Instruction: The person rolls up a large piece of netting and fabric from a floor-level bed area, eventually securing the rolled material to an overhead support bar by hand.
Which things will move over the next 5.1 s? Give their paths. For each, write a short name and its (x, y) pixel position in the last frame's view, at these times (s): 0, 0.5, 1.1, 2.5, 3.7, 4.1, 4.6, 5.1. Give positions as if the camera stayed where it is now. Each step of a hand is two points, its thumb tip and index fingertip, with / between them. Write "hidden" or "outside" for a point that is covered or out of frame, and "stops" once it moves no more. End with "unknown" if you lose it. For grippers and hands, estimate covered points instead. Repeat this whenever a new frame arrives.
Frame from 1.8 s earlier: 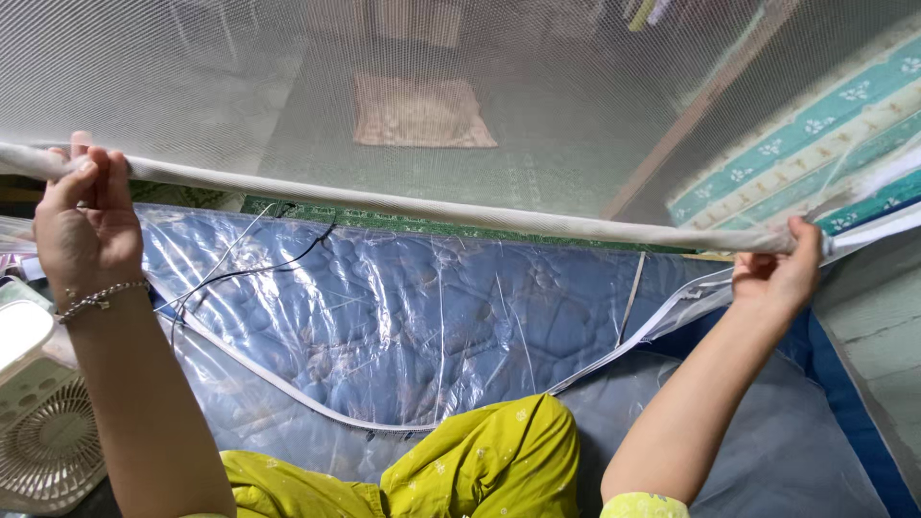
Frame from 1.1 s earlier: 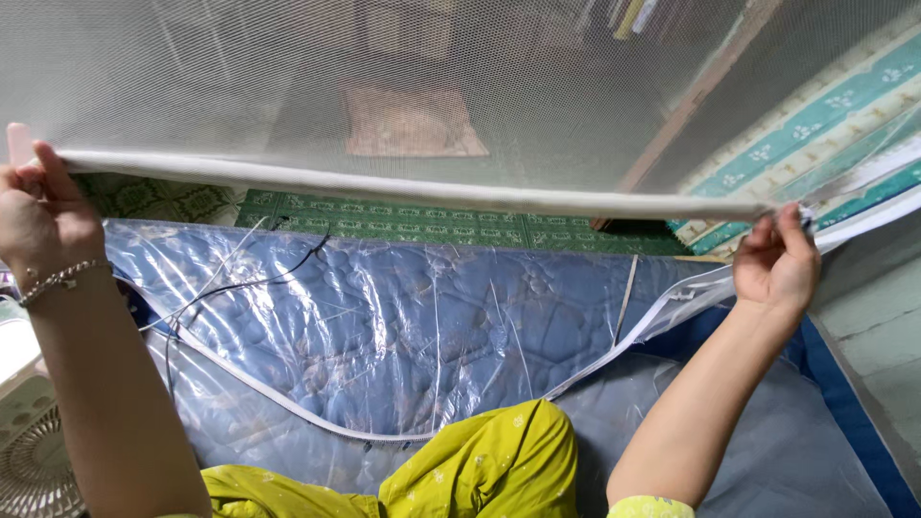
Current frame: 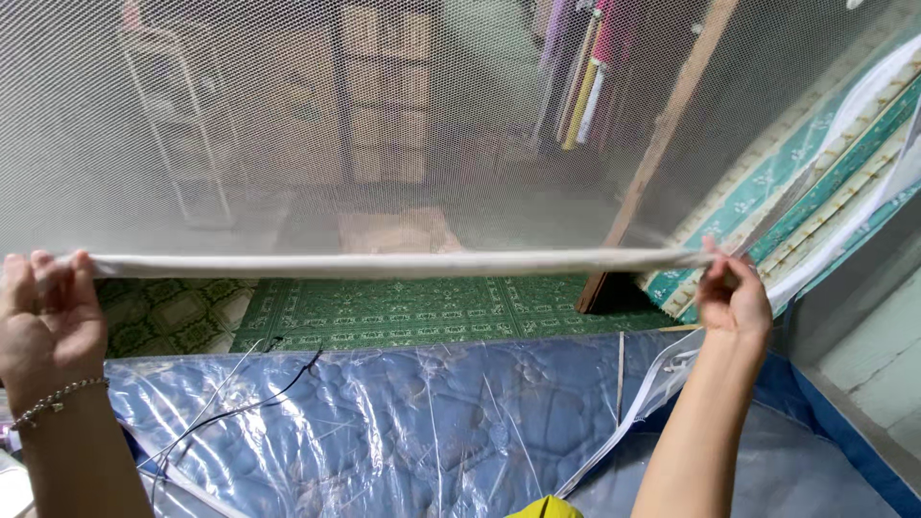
white mosquito net flap: (403, 265) (410, 271) (400, 217) (392, 206) (372, 126) (386, 109) (378, 73) (392, 79)
left hand: (13, 264)/(26, 262) (25, 268)/outside (19, 236)/(4, 233) outside outside outside outside outside
right hand: (728, 254)/(728, 262) (741, 244)/(752, 253) (734, 232)/(738, 210) (745, 191)/(749, 193) (782, 141)/(781, 137) (779, 106)/(788, 109) (802, 90)/(795, 87) (818, 71)/(818, 85)

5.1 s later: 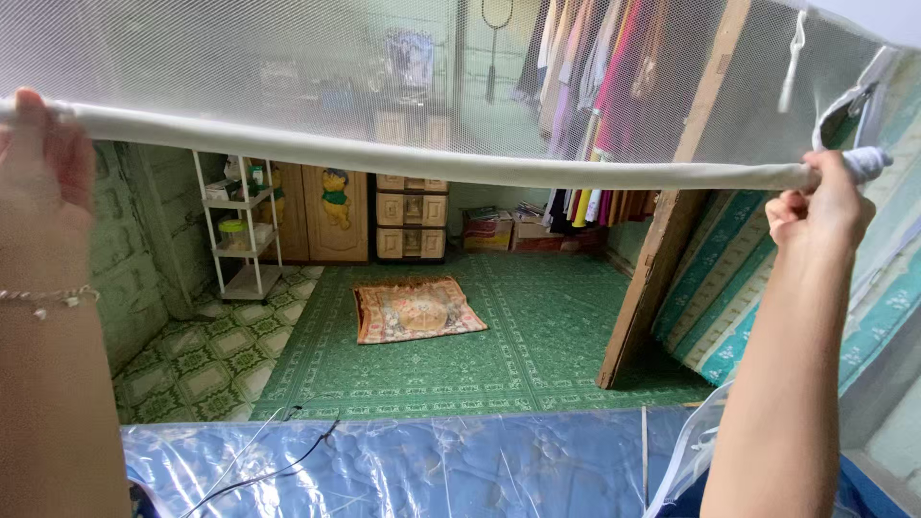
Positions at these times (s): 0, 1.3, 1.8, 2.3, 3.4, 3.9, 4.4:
white mosquito net flap: (424, 163) (412, 96) (414, 72) (419, 43) (438, 19) (474, 27) (465, 41)
left hand: (44, 121)/(51, 133) (8, 63)/(21, 74) outside outside outside (46, 48)/(63, 42) (270, 74)/(231, 59)
right hand: (812, 159)/(814, 171) (808, 117)/(800, 118) (798, 102)/(793, 102) (816, 71)/(805, 79) (829, 71)/(822, 74) (821, 75)/(811, 62) (828, 57)/(816, 46)

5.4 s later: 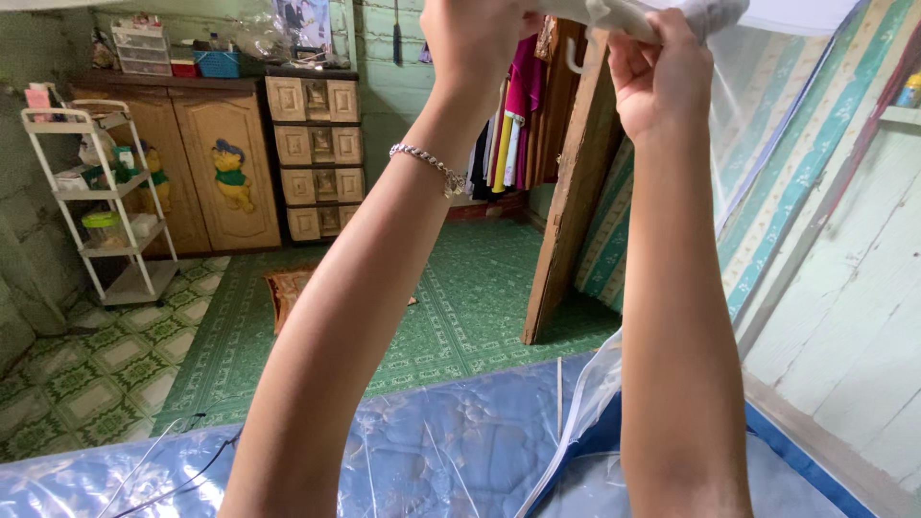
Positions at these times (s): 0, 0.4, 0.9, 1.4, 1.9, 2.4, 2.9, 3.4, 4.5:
white mosquito net flap: (345, 3) outside (279, 5) (274, 22) (268, 30) (280, 55) (236, 79) (159, 106) (79, 110)
white plastic hook: (574, 55) (590, 64) (590, 29) (562, 29) (583, 9) hidden hidden hidden hidden
left hand: outside outside (556, 1)/(543, 7) (538, 22)/(536, 28) (547, 22)/(551, 24) (11, 22)/outside outside outside outside
right hand: (659, 15)/(652, 24) (624, 59)/(607, 73) (592, 29)/(590, 46) (558, 34)/(564, 46) (579, 40)/(590, 21) (610, 32)/(625, 11) (277, 102)/(298, 81) (45, 89)/(72, 90) outside

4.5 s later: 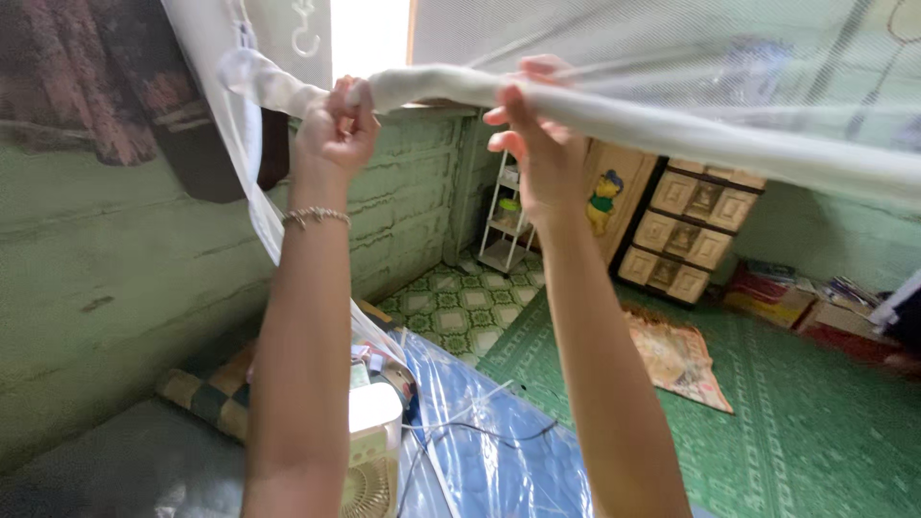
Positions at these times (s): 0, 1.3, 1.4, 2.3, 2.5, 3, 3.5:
white mosquito net flap: (705, 141) (599, 116) (601, 119) (595, 82) (600, 97) (630, 149) (630, 149)
left hand: (344, 85)/(354, 80) (309, 78)/(321, 64) (316, 84)/(322, 68) (299, 83)/(307, 64) (273, 57)/(300, 54) (358, 90)/(357, 115) (330, 447)/(298, 399)
right hand: (507, 96)/(513, 76) (338, 63)/(324, 75) (338, 59)/(326, 67) (346, 75)/(345, 65) (367, 104)/(358, 87) (415, 201)/(401, 192) (364, 405)/(342, 342)

